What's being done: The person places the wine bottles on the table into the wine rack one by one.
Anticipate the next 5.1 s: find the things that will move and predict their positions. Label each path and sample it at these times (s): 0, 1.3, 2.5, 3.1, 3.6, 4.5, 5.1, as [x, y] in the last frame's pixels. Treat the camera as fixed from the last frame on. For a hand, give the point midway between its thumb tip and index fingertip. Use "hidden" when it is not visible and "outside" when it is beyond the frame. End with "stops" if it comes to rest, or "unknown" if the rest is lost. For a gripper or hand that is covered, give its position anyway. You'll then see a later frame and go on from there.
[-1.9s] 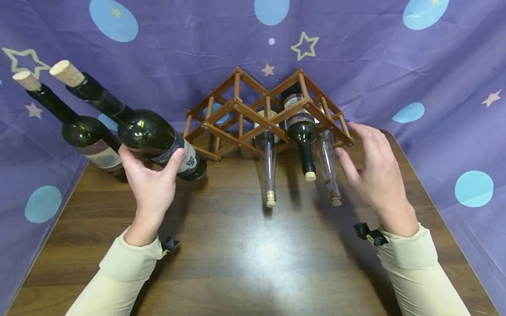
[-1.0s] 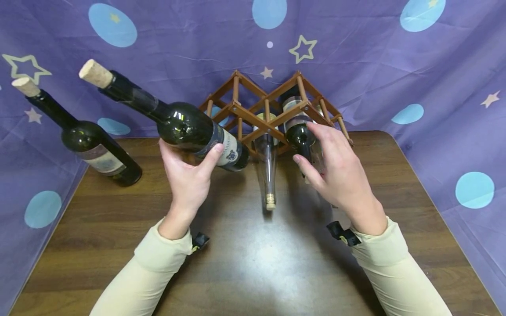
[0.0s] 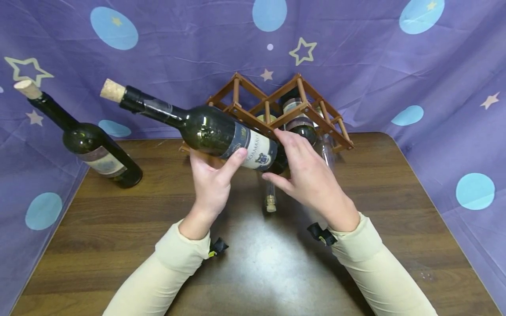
dark green wine bottle with blue and white label: [220, 136] [226, 135] [247, 141] [245, 150] [243, 157] [234, 171] [224, 182]
left hand: [226, 136] [234, 143] [177, 155] [202, 150] [206, 155] [195, 176] [188, 192]
right hand: [263, 153] [276, 145] [301, 143] [299, 148] [296, 149] [279, 160] [269, 167]

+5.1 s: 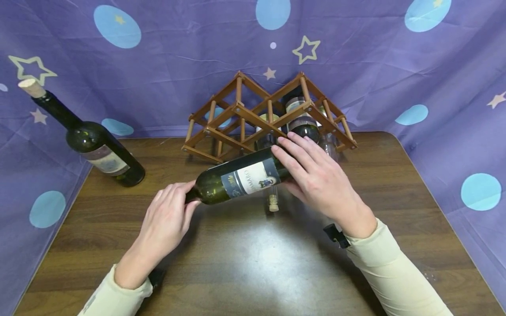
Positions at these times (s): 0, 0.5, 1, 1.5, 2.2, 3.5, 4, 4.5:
dark green wine bottle with blue and white label: [227, 181] [218, 184] [208, 187] [200, 188] [191, 189] [195, 183] [200, 181] [204, 176]
left hand: [191, 191] [180, 199] [172, 206] [165, 211] [162, 217] [175, 219] [182, 216] [189, 211]
right hand: [272, 166] [292, 149] [325, 125] [334, 126] [333, 131] stops

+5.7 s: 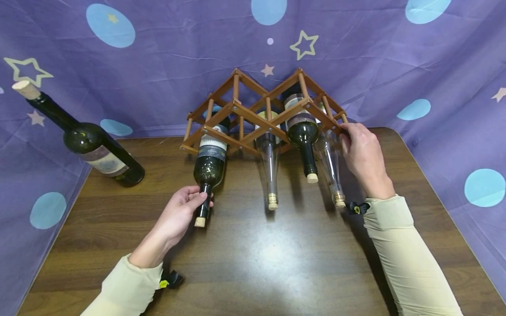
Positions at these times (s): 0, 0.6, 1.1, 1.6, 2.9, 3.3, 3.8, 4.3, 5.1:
dark green wine bottle with blue and white label: [210, 162] [212, 156] [212, 152] [212, 150] stops
left hand: [201, 192] [203, 184] [204, 179] [205, 176] [207, 172] [206, 173] [185, 168] [161, 159] [99, 156]

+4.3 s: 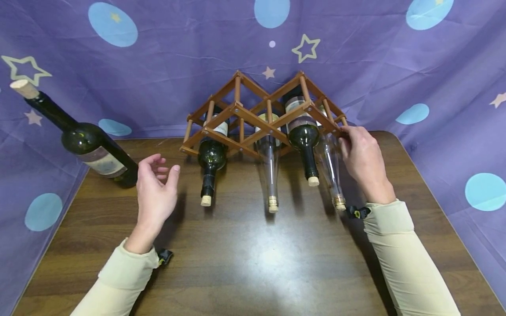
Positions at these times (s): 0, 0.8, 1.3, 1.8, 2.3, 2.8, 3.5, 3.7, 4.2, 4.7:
dark green wine bottle with mauve and cream label: [89, 145] [89, 145] [89, 146] [90, 146] [90, 146] [89, 145] [88, 138] [89, 136] [103, 134] [134, 136]
left hand: [161, 161] [98, 157] [89, 155] [92, 154] [96, 154] [97, 153] [103, 146] [106, 144] [125, 143] [154, 144]
right hand: [336, 132] [340, 135] [336, 142] [331, 153] [330, 157] [331, 154] [330, 149] [329, 148] [319, 146] [307, 149]

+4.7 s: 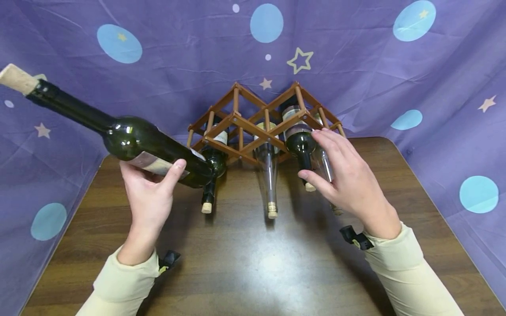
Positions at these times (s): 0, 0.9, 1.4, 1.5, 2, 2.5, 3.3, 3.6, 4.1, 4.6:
dark green wine bottle with mauve and cream label: [138, 145] [191, 149] [207, 153] [208, 155] [212, 157] [211, 156] [232, 141] [240, 139] [242, 144] [242, 155]
left hand: [157, 152] [209, 155] [228, 159] [231, 160] [237, 162] [239, 161] [198, 157] [174, 153] [176, 155] [195, 153]
right hand: [302, 154] [269, 166] [256, 172] [254, 173] [253, 172] [257, 170] [278, 155] [285, 152] [288, 153] [285, 156]

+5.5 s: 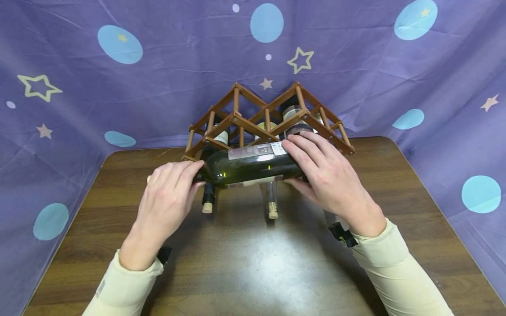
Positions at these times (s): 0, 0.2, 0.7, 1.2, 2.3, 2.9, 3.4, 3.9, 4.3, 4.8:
dark green wine bottle with mauve and cream label: [237, 166] [234, 168] [230, 172] [224, 177] [214, 179] [207, 187] [205, 188] [210, 183] [218, 182] [224, 178]
left hand: [196, 170] [193, 174] [192, 186] [188, 195] [182, 207] [180, 217] [182, 224] [190, 220] [200, 218] [211, 213]
right hand: [279, 161] [278, 160] [280, 157] [296, 143] [328, 135] [331, 139] stops

